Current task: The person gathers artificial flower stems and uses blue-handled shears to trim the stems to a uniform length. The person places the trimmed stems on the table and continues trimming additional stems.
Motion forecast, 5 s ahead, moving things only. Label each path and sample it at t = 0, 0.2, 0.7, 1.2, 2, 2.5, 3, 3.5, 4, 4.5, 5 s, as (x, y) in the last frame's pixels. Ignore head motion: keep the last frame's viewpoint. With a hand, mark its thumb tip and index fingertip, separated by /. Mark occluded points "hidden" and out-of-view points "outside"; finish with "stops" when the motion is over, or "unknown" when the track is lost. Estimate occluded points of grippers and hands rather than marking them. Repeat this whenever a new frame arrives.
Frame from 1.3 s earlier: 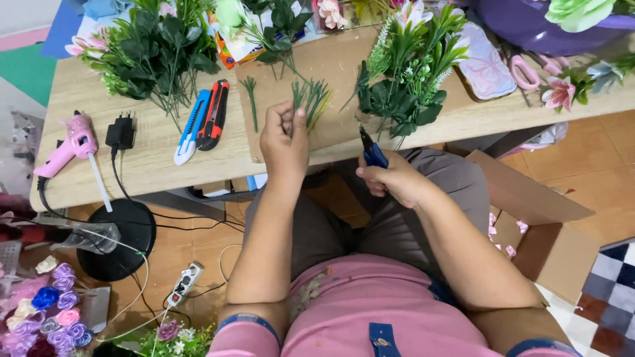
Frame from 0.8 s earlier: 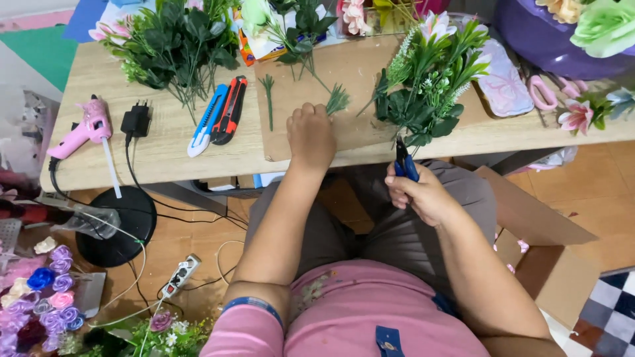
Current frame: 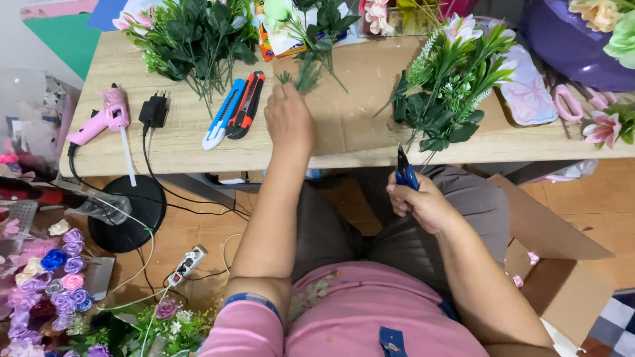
blue-handled shears: (405, 172) (404, 171) (404, 173) (402, 174) (404, 175) (443, 165) (465, 154) (439, 137) (447, 146) (432, 161) (431, 170)
bunch of cut green stems: (306, 77) (292, 84) (287, 81) (291, 99) (297, 95) (291, 103) stops
artificial lily bouquet with greenery: (451, 84) (451, 84) (451, 84) (451, 84) (451, 84) (451, 84) (451, 84) (459, 81) (459, 83) stops
left hand: (299, 101)/(292, 91) (302, 108)/(280, 98) (286, 109)/(276, 98) (305, 99)/(296, 82) (305, 110)/(273, 76) (363, 108)/(357, 93) (389, 120)/(386, 108) (420, 132)/(417, 126) (430, 145)/(423, 131) (419, 149)/(419, 139) (414, 149)/(408, 138)
right hand: (387, 189)/(390, 184) (387, 189)/(389, 184) (386, 191)/(389, 187) (385, 191)/(387, 187) (386, 191)/(388, 186) (425, 175)/(420, 174) (439, 163)/(451, 153) (425, 148)/(441, 132) (428, 157)/(430, 142) (411, 174)/(418, 149) (414, 181)/(421, 153)

